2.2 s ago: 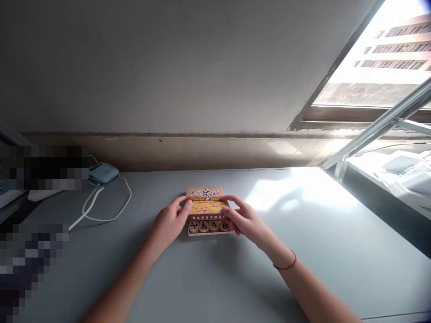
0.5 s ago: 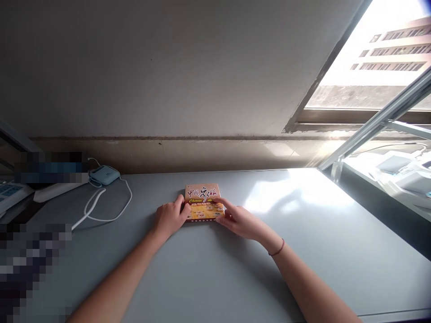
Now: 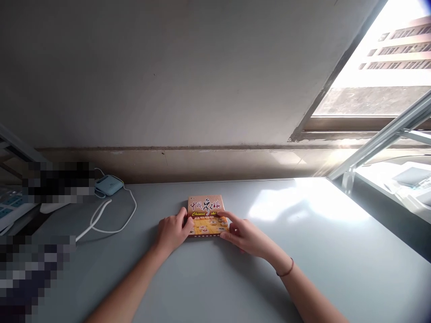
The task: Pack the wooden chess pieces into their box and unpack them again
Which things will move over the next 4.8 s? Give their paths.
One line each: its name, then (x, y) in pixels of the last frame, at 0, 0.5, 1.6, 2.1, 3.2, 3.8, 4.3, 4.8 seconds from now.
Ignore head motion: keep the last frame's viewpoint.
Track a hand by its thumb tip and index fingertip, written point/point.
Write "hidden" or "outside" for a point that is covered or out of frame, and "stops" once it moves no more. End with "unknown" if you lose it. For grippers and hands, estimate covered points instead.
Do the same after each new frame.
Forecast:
printed chess box lid: (207, 215) (207, 216) (208, 215) (208, 215) (182, 208) (166, 218) (145, 236) (145, 236)
chess box tray with pieces: (207, 235) (207, 234) hidden hidden (209, 218) (207, 215) (207, 219) (199, 224)
left hand: (188, 218)/(186, 222) (188, 215)/(185, 222) (179, 216)/(179, 224) (180, 218)/(182, 218) (186, 223)/(174, 197) (155, 211)/(150, 205) (185, 219)/(183, 233) (179, 210)/(181, 212)
right hand: (223, 233)/(216, 218) (223, 228)/(217, 218) (239, 206)/(240, 215) (238, 206)/(240, 219) (224, 211)/(222, 204) (228, 211)/(221, 214) (224, 215)/(218, 212) (219, 221)/(213, 218)

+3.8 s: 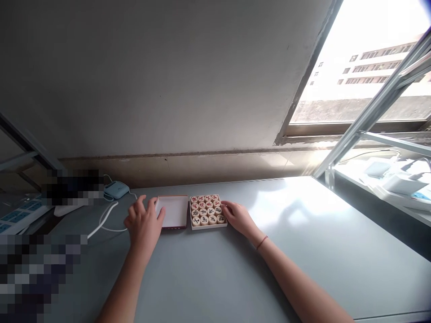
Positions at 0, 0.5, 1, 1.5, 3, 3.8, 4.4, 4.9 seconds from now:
printed chess box lid: (171, 213) (155, 225) stops
chess box tray with pieces: (207, 212) (207, 214) (200, 219) (198, 222) stops
left hand: (162, 207)/(157, 202) (188, 214)/(186, 227) (182, 207)/(184, 209) (185, 207)/(182, 210) (185, 213)/(184, 213) (186, 210)/(185, 213) (185, 210)/(188, 212) (211, 213)/(212, 210)
right hand: (225, 206)/(220, 210) (222, 210)/(217, 209) (218, 215)/(213, 214) (215, 216)/(210, 216) (230, 203)/(227, 203) (231, 208)/(227, 203) (230, 210)/(227, 206) (213, 221)/(206, 211)

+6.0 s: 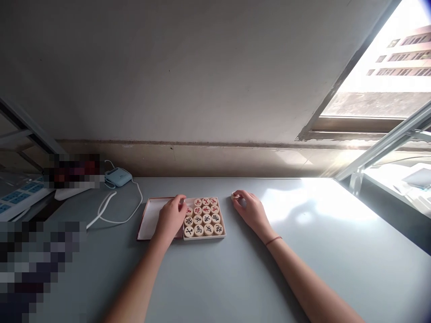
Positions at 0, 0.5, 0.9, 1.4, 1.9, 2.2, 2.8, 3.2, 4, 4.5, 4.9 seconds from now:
round wooden chess piece: (234, 198) (229, 185) stops
round wooden chess piece: (234, 195) (229, 181) stops
round wooden chess piece: hidden hidden hidden hidden (224, 190) (240, 191) (237, 187) stops
round wooden chess piece: hidden hidden hidden hidden hidden hidden hidden (206, 199) (237, 184) stops
left hand: (183, 204)/(187, 200) (183, 204)/(186, 200) (196, 202)/(192, 207) (199, 202)/(197, 205) (205, 201)/(205, 200) (190, 202)/(191, 205) (195, 202)/(196, 206) (203, 198)/(203, 198) (202, 201)/(205, 198) (196, 200)/(201, 200) (205, 201)/(202, 208)
right hand: (237, 199)/(233, 197) (231, 186)/(228, 185) (231, 186)/(230, 181) (221, 204)/(218, 197) (228, 199)/(224, 195) (243, 192)/(240, 194) (238, 194)/(237, 184) (216, 207)/(210, 200) (238, 185)/(236, 187) (242, 190)/(237, 186) (222, 202)/(219, 197)

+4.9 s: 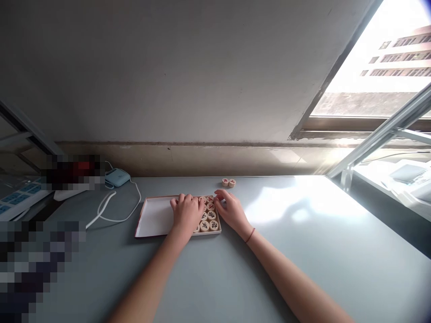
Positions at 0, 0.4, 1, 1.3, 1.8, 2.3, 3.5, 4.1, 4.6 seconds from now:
round wooden chess piece: hidden (209, 197) (239, 191) (238, 187) stops
round wooden chess piece: hidden hidden (197, 193) (198, 195) (208, 202) (210, 200) (239, 182) stops
left hand: (202, 199)/(198, 206) (205, 198)/(203, 200) (198, 197)/(198, 193) (200, 200)/(200, 190) (204, 207)/(209, 197) (208, 206)/(212, 194) (204, 206)/(208, 199) (210, 198)/(207, 205) (212, 194)/(211, 195)
right hand: (218, 200)/(214, 196) (214, 204)/(211, 195) (240, 190)/(239, 190) (241, 192)/(238, 188) (210, 210)/(211, 209) (212, 204)/(209, 201) (242, 188)/(240, 187) (216, 203)/(214, 205) (217, 201)/(213, 193)

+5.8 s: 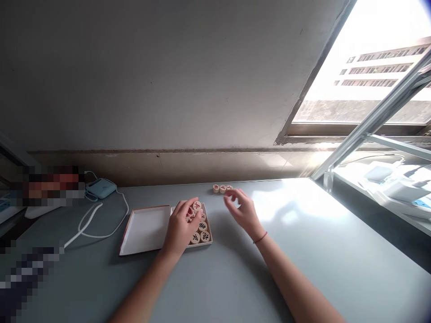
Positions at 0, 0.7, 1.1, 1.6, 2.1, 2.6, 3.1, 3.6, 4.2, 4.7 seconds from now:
round wooden chess piece: (196, 206) (239, 190) (236, 188) stops
round wooden chess piece: hidden hidden hidden hidden hidden hidden (171, 211) (198, 212) (216, 197) (216, 197)
left hand: (199, 210)/(199, 201) (204, 215)/(207, 205) (202, 216)/(208, 208) (198, 212)/(202, 205) (176, 214)/(178, 220) (179, 212)/(179, 220) (177, 211)/(175, 214) (200, 210)/(198, 212) (181, 212)/(182, 218) (182, 214)/(182, 222)
right hand: (226, 199)/(224, 197) (238, 192)/(237, 188) (239, 194)/(236, 190) (239, 193)/(238, 190) (208, 212)/(205, 209) (210, 211)/(206, 208) (211, 210)/(206, 207) (202, 219)/(196, 214) (219, 204)/(215, 199) (219, 206)/(215, 198)

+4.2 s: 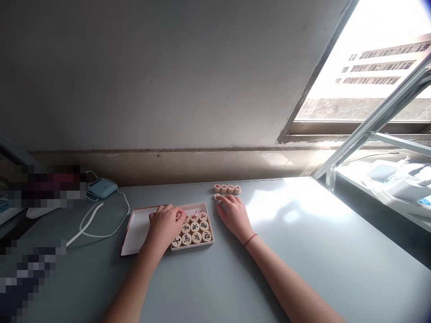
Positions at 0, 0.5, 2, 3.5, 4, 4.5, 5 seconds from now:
round wooden chess piece: hidden hidden (193, 213) (198, 211) (220, 194) stops
left hand: (182, 212)/(183, 218) (183, 214)/(183, 222) (192, 209)/(191, 214) (195, 208)/(194, 210) (189, 205)/(191, 208) (186, 206)/(188, 211) (188, 215)/(188, 220)
right hand: (220, 204)/(216, 198) (220, 205)/(217, 198) (203, 217)/(198, 210) (201, 221)/(196, 214) (221, 197)/(220, 195) (221, 198)/(219, 194) (218, 203)/(216, 194)

